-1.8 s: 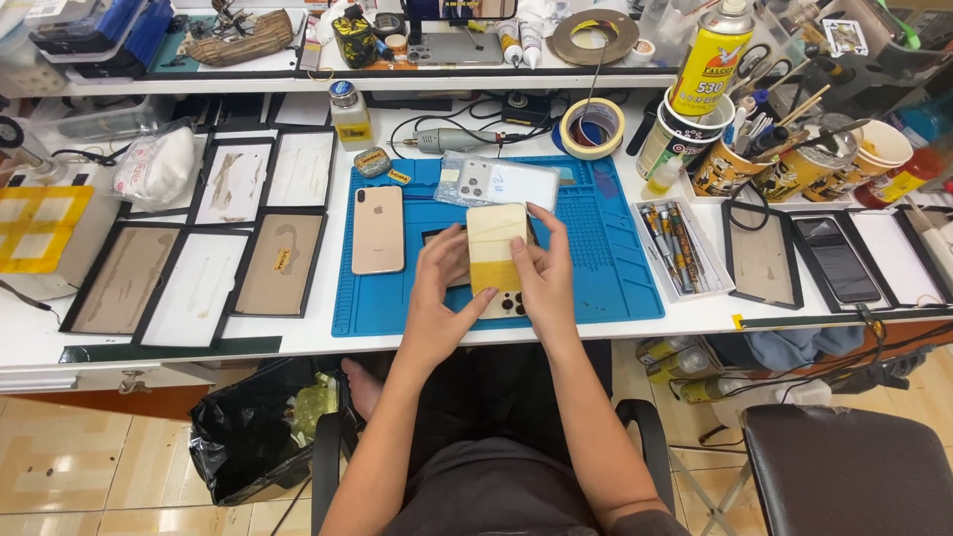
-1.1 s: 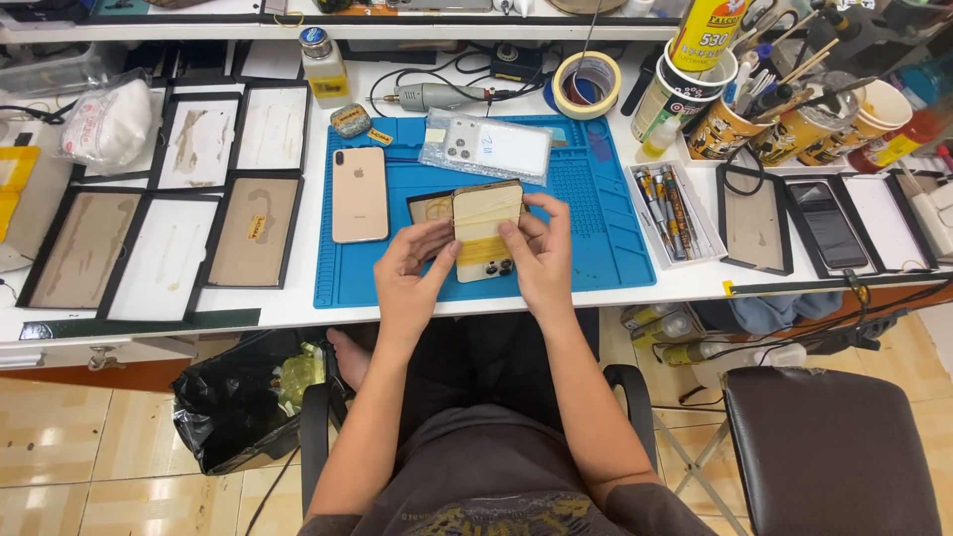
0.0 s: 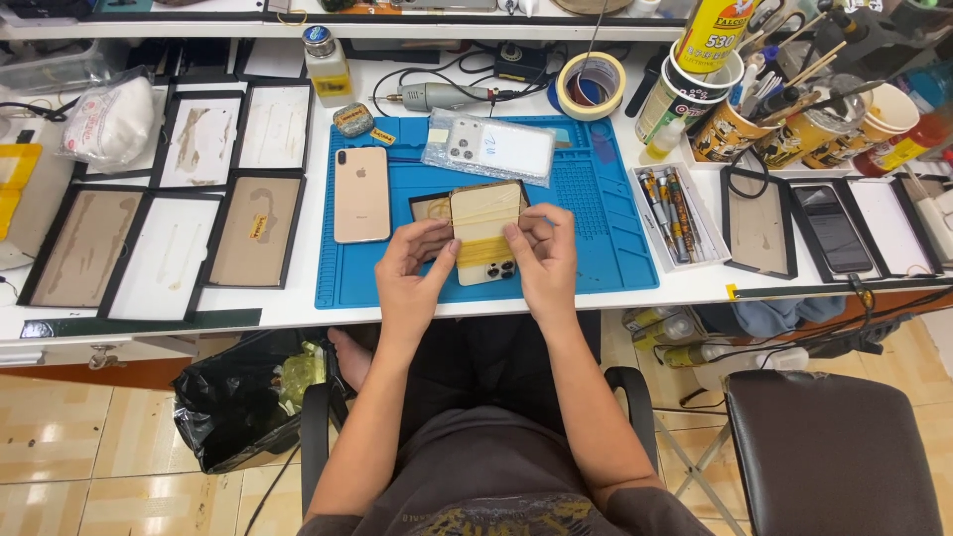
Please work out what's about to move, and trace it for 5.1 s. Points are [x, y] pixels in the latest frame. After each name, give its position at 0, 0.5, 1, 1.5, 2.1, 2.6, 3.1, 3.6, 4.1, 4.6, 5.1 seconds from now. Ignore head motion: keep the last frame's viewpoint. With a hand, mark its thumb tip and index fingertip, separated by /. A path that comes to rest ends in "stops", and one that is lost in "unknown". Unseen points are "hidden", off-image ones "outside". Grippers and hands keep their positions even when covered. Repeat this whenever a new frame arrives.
left hand: [456, 243]/[443, 219] [459, 242]/[445, 218] [461, 245]/[457, 232] [461, 227]/[456, 216] [469, 247]/[462, 239] [458, 243]/[458, 236] [462, 248]/[461, 240] [463, 251]/[460, 242] [464, 252]/[459, 248] [464, 251]/[463, 240] [464, 253]/[460, 248]
right hand: [513, 226]/[529, 210] [514, 228]/[526, 207] [513, 226]/[524, 209] [508, 231]/[520, 216] [531, 223]/[516, 226] [522, 227]/[515, 234] [527, 228]/[518, 231] [520, 233]/[512, 235] [521, 241]/[514, 240] stops

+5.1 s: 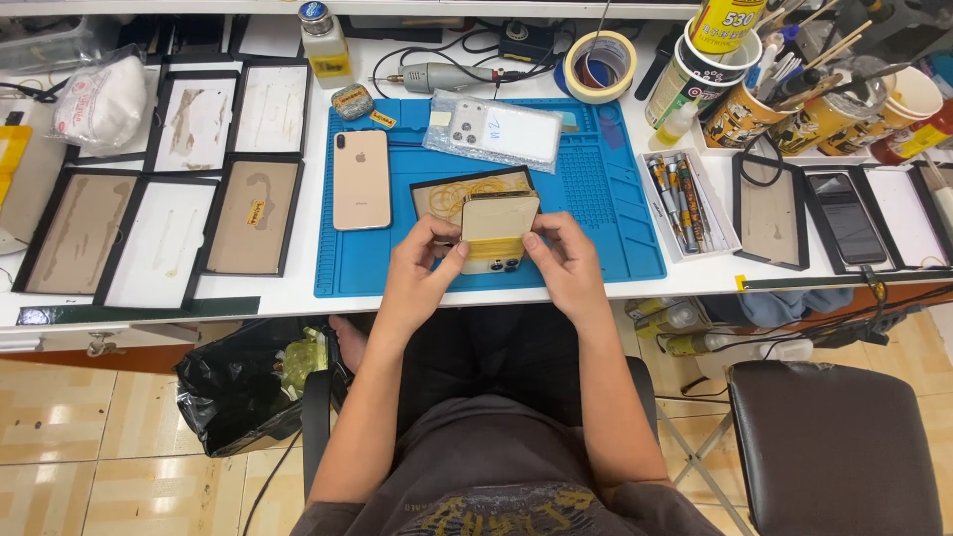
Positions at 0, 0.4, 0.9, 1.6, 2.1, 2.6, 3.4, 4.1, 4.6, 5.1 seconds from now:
gold triple-camera phone wrapped in rubber bands: [496, 235] [496, 236] [495, 241] [500, 239] [559, 214] [491, 252] [490, 273] [566, 208] [561, 208] [543, 218]
black tray of rubber bands: [474, 201] [474, 201] [474, 201] [474, 201] [474, 201] [474, 201] [474, 201] [474, 201] [476, 204] [463, 181]
yellow rubber band: hidden hidden hidden hidden hidden hidden [469, 196] [427, 189] hidden hidden
left hand: [467, 243]/[463, 238] [469, 244]/[461, 240] [460, 237]/[464, 227] [464, 240]/[466, 226] [472, 216]/[459, 195] [464, 196]/[455, 193] [461, 195]/[468, 188] [408, 178]/[418, 174] [464, 245]/[465, 224] [437, 211]/[428, 208]
right hand: [528, 233]/[524, 230] [528, 236]/[525, 230] [525, 238]/[518, 230] [514, 240]/[511, 225] [587, 207]/[572, 199] [493, 225]/[487, 202] [492, 251]/[486, 196] [582, 188]/[583, 167] [580, 187]/[582, 164] [559, 193]/[566, 165]

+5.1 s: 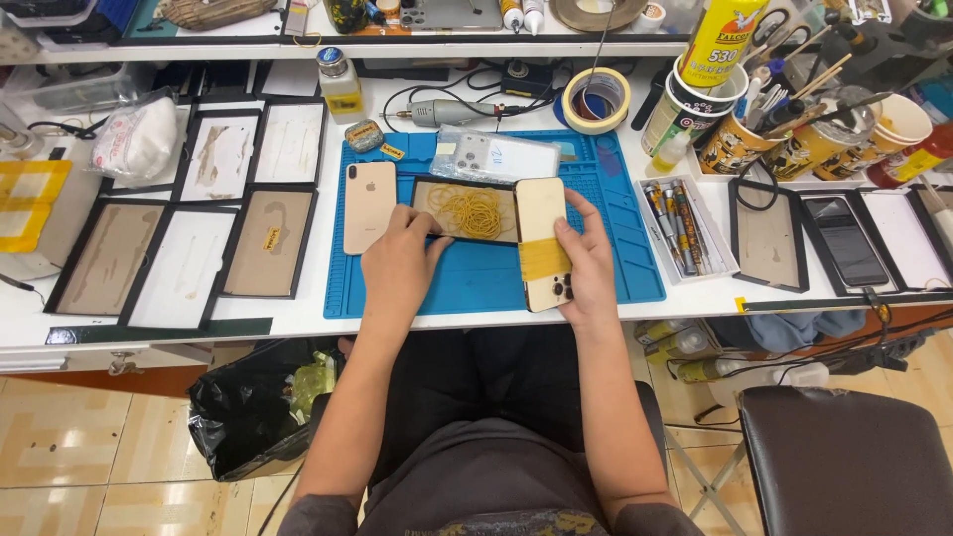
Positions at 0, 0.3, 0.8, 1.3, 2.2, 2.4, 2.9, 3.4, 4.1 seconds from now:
gold triple-camera phone wrapped in rubber bands: [543, 244] [521, 245] [531, 242] [533, 241] [534, 242] [550, 245] [496, 306] [494, 299] [519, 265]
yellow rubber band: hidden hidden hidden hidden hidden hidden [472, 212] [484, 240] [462, 271]
left hand: [444, 238]/[435, 235] [556, 302]/[552, 286] [617, 354]/[591, 366] [620, 354]/[592, 325] [612, 365]/[588, 343] [509, 279]/[475, 256] [482, 215]/[478, 186] [473, 223]/[477, 207] [449, 300]/[446, 279]
right hand: [558, 220]/[565, 194] [540, 226]/[553, 194] [550, 223]/[565, 197] [553, 222]/[567, 196] [552, 222]/[557, 201] [572, 221]/[563, 206] [488, 280]/[475, 242] [498, 271]/[489, 249] [532, 236]/[522, 226]

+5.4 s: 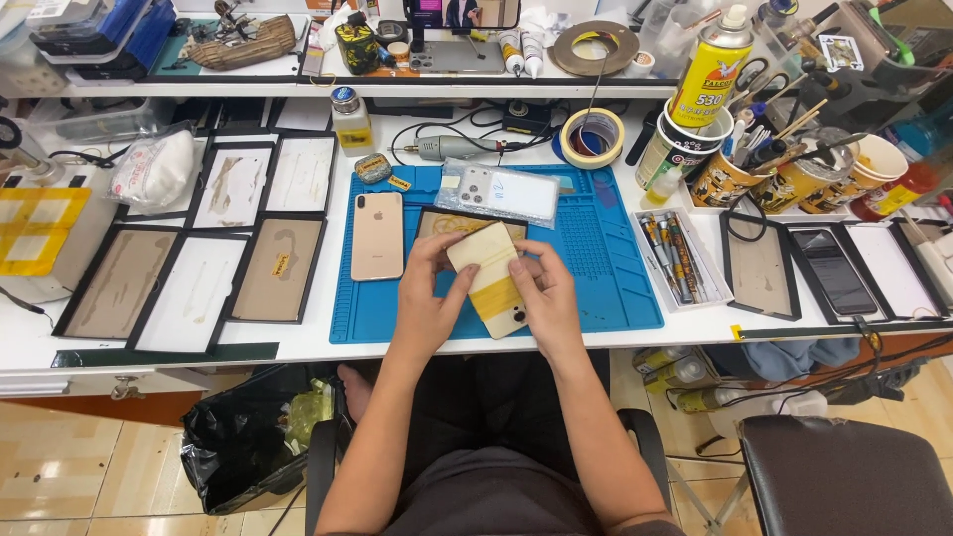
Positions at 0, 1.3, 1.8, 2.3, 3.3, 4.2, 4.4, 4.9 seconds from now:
gold triple-camera phone wrapped in rubber bands: [493, 278] [507, 269] [510, 272] [508, 270] stops
yellow rubber band: [487, 265] [507, 261] hidden hidden hidden hidden hidden hidden
left hand: [473, 264]/[458, 233] [482, 259]/[477, 256] [483, 262]/[479, 255] [483, 263]/[480, 255] [481, 257]/[480, 246] [478, 257]/[478, 256] stops
right hand: [516, 260]/[510, 245] [545, 247]/[531, 250] [546, 252]/[534, 248] [539, 256]/[534, 255] [537, 258]/[534, 261] stops

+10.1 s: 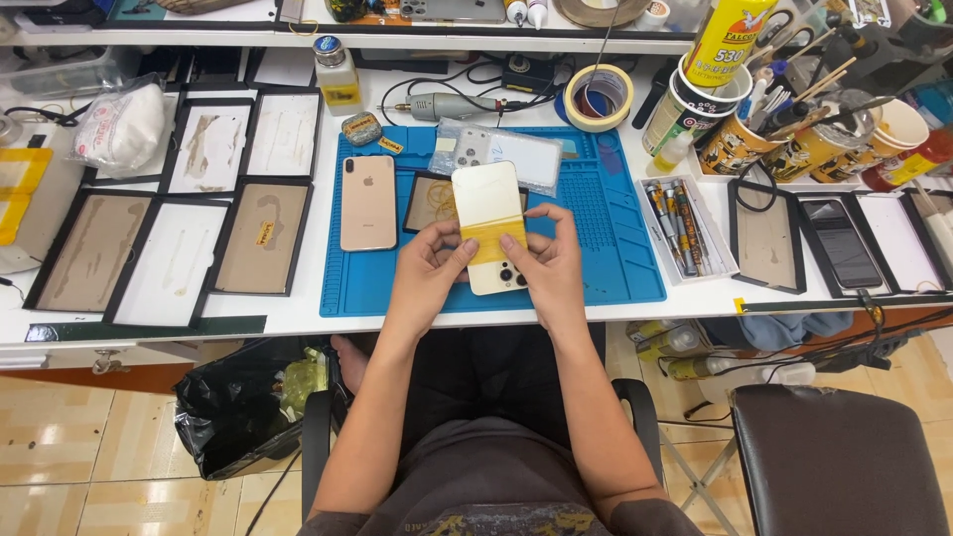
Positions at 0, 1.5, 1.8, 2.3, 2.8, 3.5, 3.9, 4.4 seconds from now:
gold triple-camera phone wrapped in rubber bands: [491, 229] [490, 263] [490, 263] [491, 264] [490, 264] [489, 265] [488, 266] [480, 276]
yellow rubber band: hidden hidden hidden hidden hidden hidden [472, 195] [492, 214]
left hand: [477, 239]/[473, 226] [468, 199]/[472, 190] [461, 196]/[467, 184] [456, 210]/[463, 206] [456, 199]/[466, 184] [454, 192]/[460, 184] [464, 192]/[472, 183] [492, 216]/[500, 206]
right hand: [500, 237]/[526, 213] [510, 240]/[503, 234] [509, 242]/[504, 232] [510, 242]/[503, 233] [509, 242]/[503, 233] [508, 243]/[502, 232] [507, 245]/[505, 224] [500, 257]/[499, 221]

